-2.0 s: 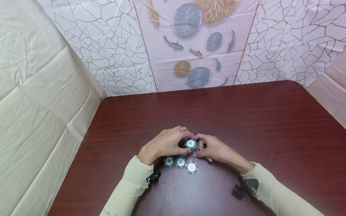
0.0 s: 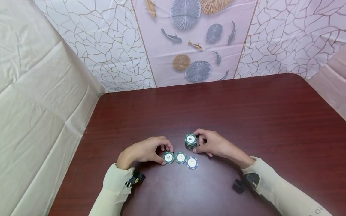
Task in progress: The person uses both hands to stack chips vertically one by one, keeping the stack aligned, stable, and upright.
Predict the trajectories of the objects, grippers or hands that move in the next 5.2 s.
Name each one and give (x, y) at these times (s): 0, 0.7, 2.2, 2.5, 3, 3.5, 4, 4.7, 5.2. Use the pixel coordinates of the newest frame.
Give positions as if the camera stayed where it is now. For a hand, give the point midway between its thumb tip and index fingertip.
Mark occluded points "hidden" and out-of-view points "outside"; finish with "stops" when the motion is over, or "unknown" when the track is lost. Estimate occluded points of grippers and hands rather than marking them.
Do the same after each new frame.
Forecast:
green poker chip: (169, 157) (169, 161) (159, 176) (162, 170) (163, 169) (167, 153) (174, 140) (184, 136) (186, 137)
left hand: (172, 158) (174, 158) (165, 173) (167, 170) (166, 168) (172, 155) (179, 143) (189, 137) (193, 137)

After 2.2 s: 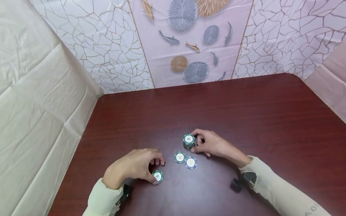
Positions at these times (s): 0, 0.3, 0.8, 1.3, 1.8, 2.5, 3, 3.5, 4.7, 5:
green poker chip: (157, 176) (161, 170) (161, 169) (166, 153) (172, 141) (182, 136) (184, 137) (188, 139) stops
left hand: (164, 173) (166, 170) (164, 168) (170, 155) (177, 143) (187, 137) (191, 137) (194, 139) (182, 140) (183, 154)

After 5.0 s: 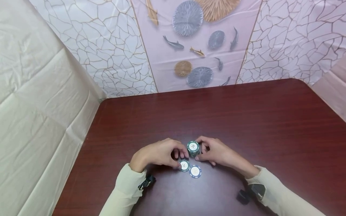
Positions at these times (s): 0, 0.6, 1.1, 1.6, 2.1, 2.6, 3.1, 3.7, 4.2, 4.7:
green poker chip: (184, 166) (183, 166) (182, 163) (182, 161) (181, 154) (185, 144) (192, 144) (193, 146) stops
left hand: (187, 161) (187, 166) (186, 164) (186, 163) (186, 155) (191, 146) (197, 145) stops

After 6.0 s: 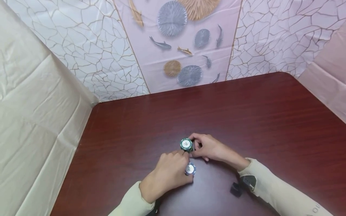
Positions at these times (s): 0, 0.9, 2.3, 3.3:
blue poker chip: (190, 169) (186, 161) (183, 142) (186, 144)
left hand: (190, 169) (191, 163) (187, 143) (190, 144)

